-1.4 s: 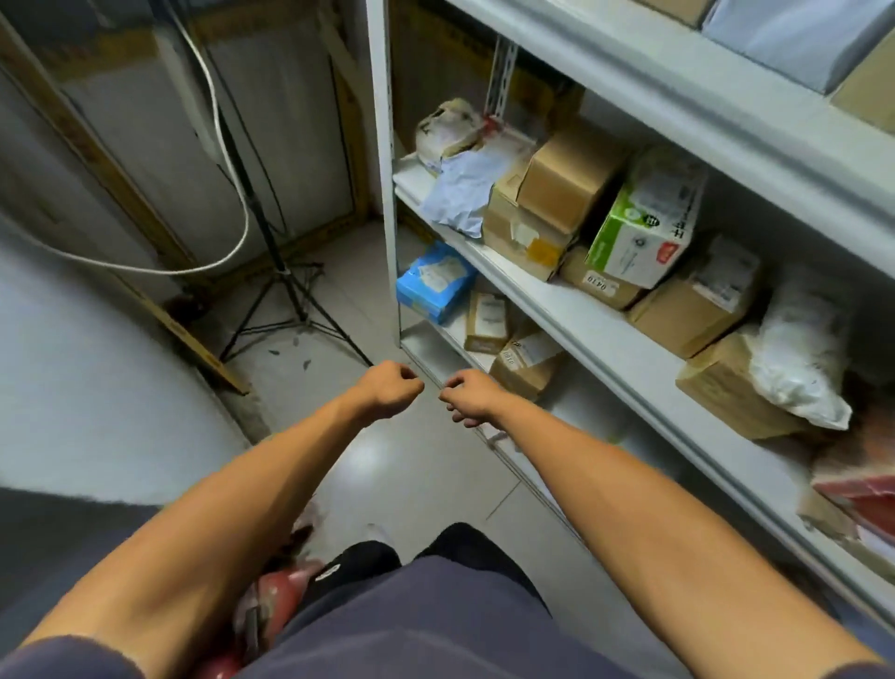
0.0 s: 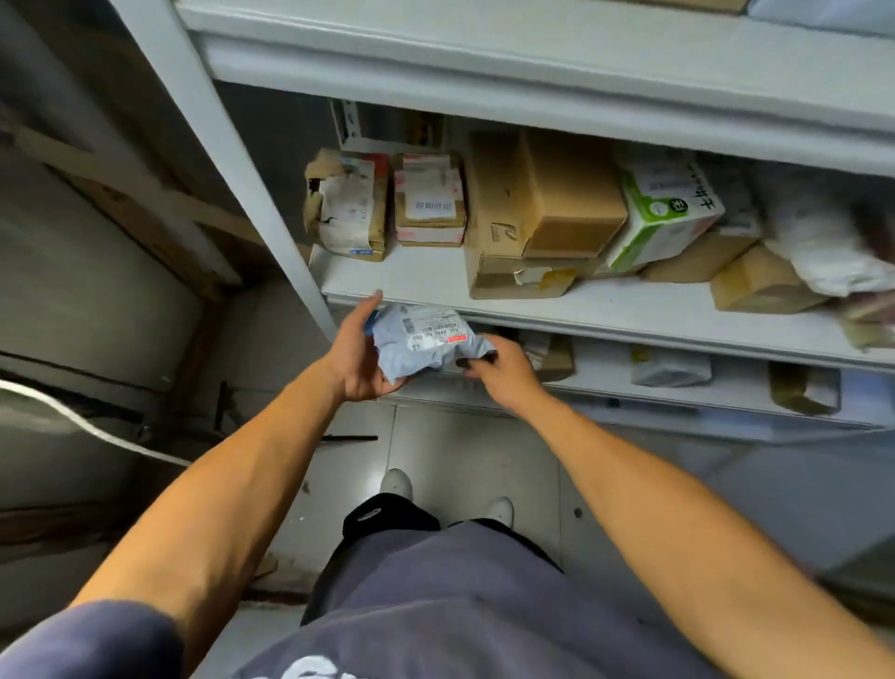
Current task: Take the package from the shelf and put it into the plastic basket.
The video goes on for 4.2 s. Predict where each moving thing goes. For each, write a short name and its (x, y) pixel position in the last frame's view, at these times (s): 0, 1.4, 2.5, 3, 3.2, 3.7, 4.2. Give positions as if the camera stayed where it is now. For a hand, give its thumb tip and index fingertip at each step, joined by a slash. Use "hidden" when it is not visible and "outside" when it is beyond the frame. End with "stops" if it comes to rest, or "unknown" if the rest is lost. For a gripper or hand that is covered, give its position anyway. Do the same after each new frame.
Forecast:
pale blue plastic mailer bag: (424, 340) (390, 265) (329, 192) stops
small cardboard box with red-marked white label: (429, 199) (429, 199) (439, 189) (444, 199) (440, 199) (438, 245) (452, 327)
left hand: (391, 300)/(430, 335) (380, 297)/(381, 283) (449, 240)/(434, 188) (448, 238)/(440, 150) (427, 236)/(432, 168) (430, 280)/(424, 205) (430, 370)/(450, 289)
right hand: (468, 363)/(459, 343) (425, 263)/(429, 247) (456, 348)/(454, 350) (456, 356)/(452, 357) (460, 358)/(456, 361) (450, 362)/(448, 366) (478, 320)/(475, 326)

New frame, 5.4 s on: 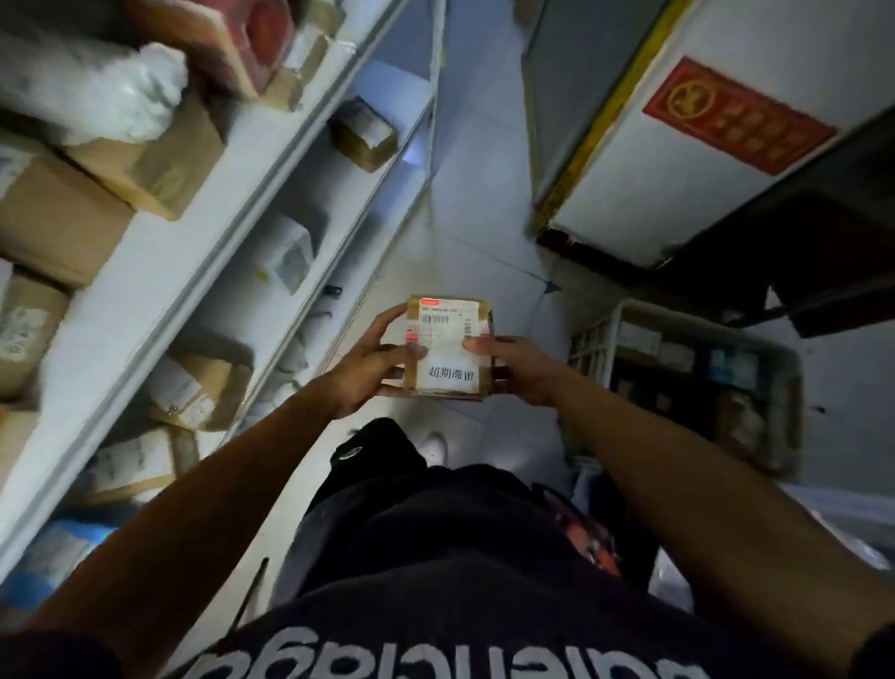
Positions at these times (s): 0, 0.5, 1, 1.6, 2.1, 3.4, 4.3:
small cardboard box with red-marked white label: (447, 347) (570, 246) (691, 254) (755, 354) (671, 404) (689, 394) (780, 328)
left hand: (424, 357)/(416, 311) (536, 251)/(551, 224) (658, 251)/(680, 245) (732, 339)/(742, 347) (659, 391)/(665, 391) (662, 379)/(660, 380) (712, 197)/(711, 196)
right hand: (461, 347)/(459, 349) (571, 272)/(563, 280) (671, 275)/(651, 287) (721, 360)/(704, 363) (660, 397)/(644, 416) (679, 390)/(673, 395) (757, 233)/(750, 245)

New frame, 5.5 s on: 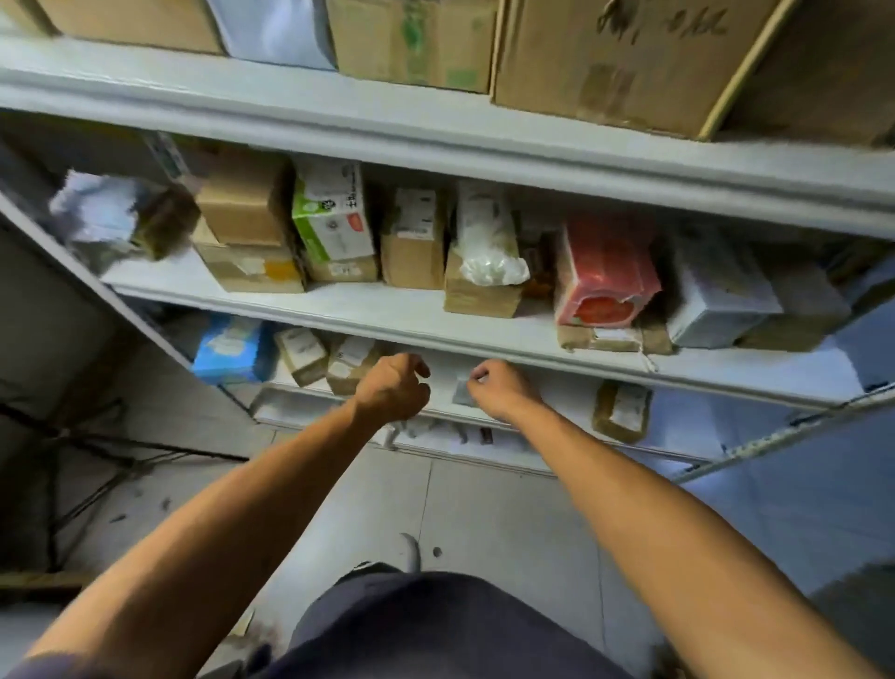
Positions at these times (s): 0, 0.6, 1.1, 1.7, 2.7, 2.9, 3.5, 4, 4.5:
plain brown box with large white label: (245, 196) (245, 196) (229, 191) (188, 234) (210, 352) (237, 367) (428, 466) outside outside
left hand: (419, 384)/(427, 374) (295, 326)/(285, 313) (279, 214)/(223, 188) (150, 262)/(174, 273) (205, 287)/(195, 335) (258, 300)/(232, 335) (413, 435)/(439, 430) (577, 638)/(610, 639) outside
right hand: (471, 381)/(471, 388) (331, 340)/(327, 344) (280, 327)/(279, 328) (266, 279)/(255, 289) (228, 328)/(256, 320) (265, 366)/(277, 355) (438, 494)/(440, 478) outside outside

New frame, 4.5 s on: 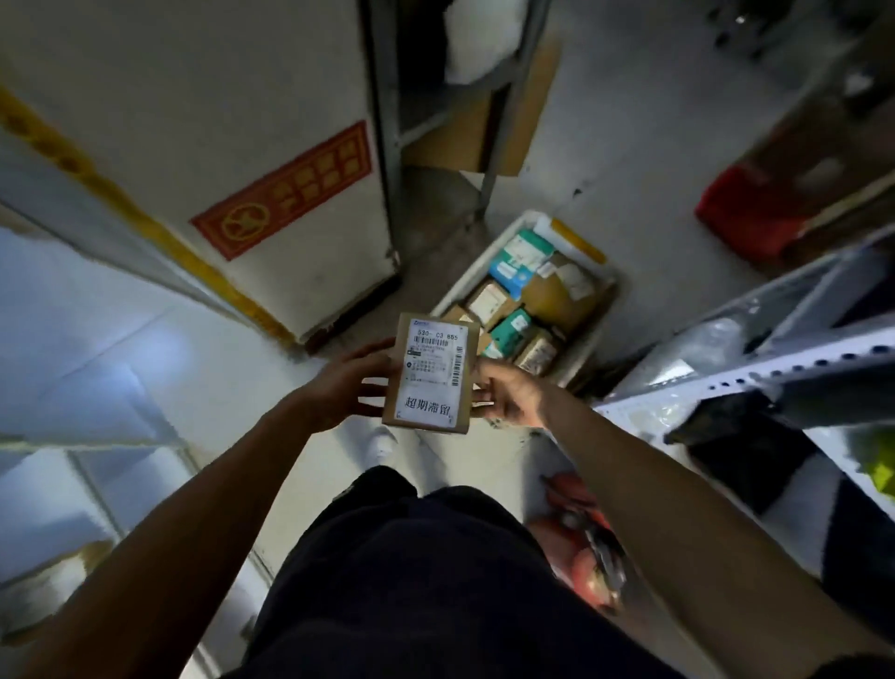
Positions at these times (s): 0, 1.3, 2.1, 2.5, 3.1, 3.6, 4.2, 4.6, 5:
plain brown box with large white label: (432, 372) (502, 361) (493, 364) (490, 366) (480, 375) (492, 375) (492, 375) (492, 375) hidden
left hand: (399, 366)/(404, 343) (496, 344)/(496, 334) (495, 348)/(508, 342) (489, 347)/(500, 344) (491, 347)/(500, 340) (501, 345)/(502, 339) (468, 292)/(466, 286) (361, 362)/(352, 351) (217, 591)/(207, 583)
right hand: (462, 371)/(451, 373) (506, 367)/(521, 360) (498, 369)/(516, 358) (495, 372)/(513, 360) (486, 372)/(512, 364) (497, 371)/(505, 373) (487, 303)/(495, 302) (402, 331)/(402, 319) (246, 517)/(236, 500)

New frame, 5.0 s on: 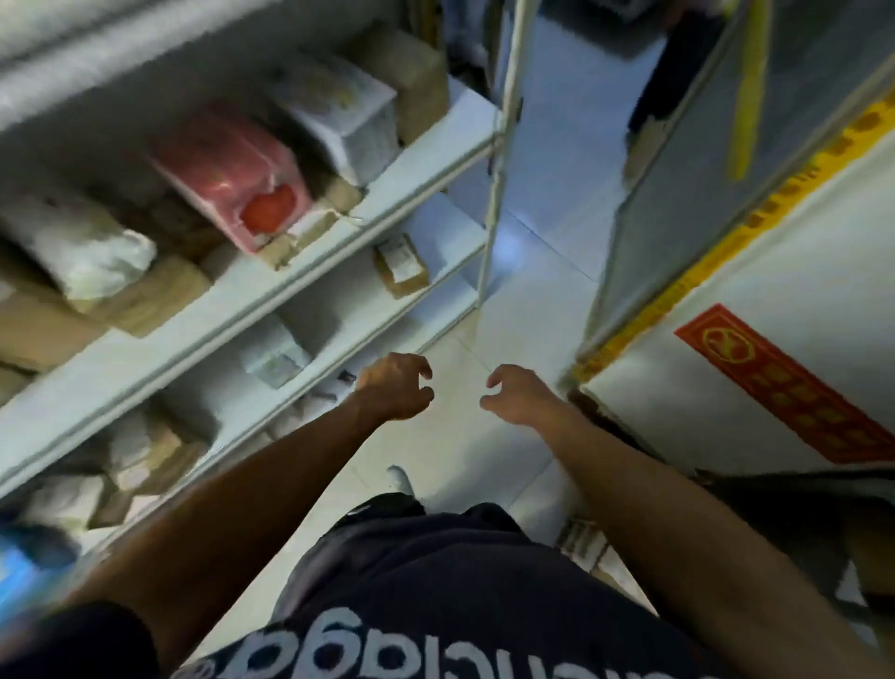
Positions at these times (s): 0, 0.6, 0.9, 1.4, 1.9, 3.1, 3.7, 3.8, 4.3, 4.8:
long cardboard box with yellow tape: hidden outside outside outside outside outside outside outside (140, 501) (366, 468)
left hand: (431, 391)/(432, 379) (205, 380)/(206, 376) (150, 407)/(155, 400) (49, 481)/(56, 478) outside outside outside outside (34, 572)/(98, 497) (298, 505)/(334, 446)
right hand: (481, 401)/(488, 387) (225, 360)/(226, 348) (166, 377)/(162, 370) (62, 437)/(56, 431) outside outside outside outside (121, 541)/(173, 508) (346, 520)/(383, 476)

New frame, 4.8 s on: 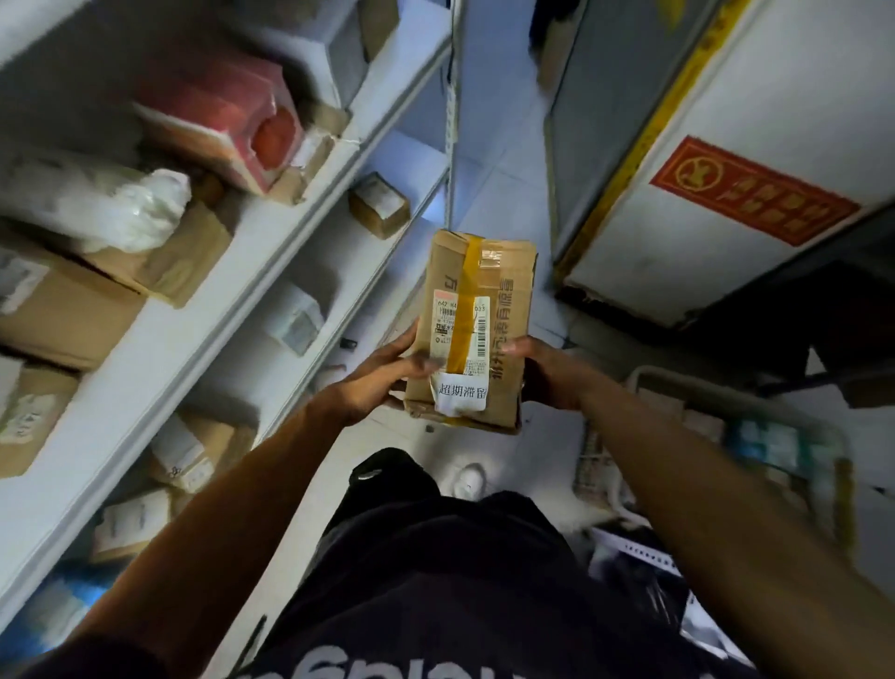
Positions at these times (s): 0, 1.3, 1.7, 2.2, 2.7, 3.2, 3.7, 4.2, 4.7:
long cardboard box with yellow tape: (473, 330) (810, 402) (769, 442) (734, 469) (737, 499) (683, 492) (706, 481) (716, 464) (724, 470)
left hand: (437, 366)/(433, 327) (775, 371)/(763, 383) (747, 414)/(740, 420) (705, 444)/(714, 451) (705, 474)/(710, 471) (654, 467)/(665, 470) (649, 461)/(669, 472) (639, 412)/(682, 425) (637, 415)/(684, 428)
right hand: (492, 353)/(482, 342) (804, 418)/(770, 418) (758, 447)/(727, 457) (719, 473)/(705, 483) (711, 508)/(715, 512) (657, 504)/(657, 511) (685, 459)/(678, 513) (669, 457)/(705, 502) (685, 461)/(709, 511)

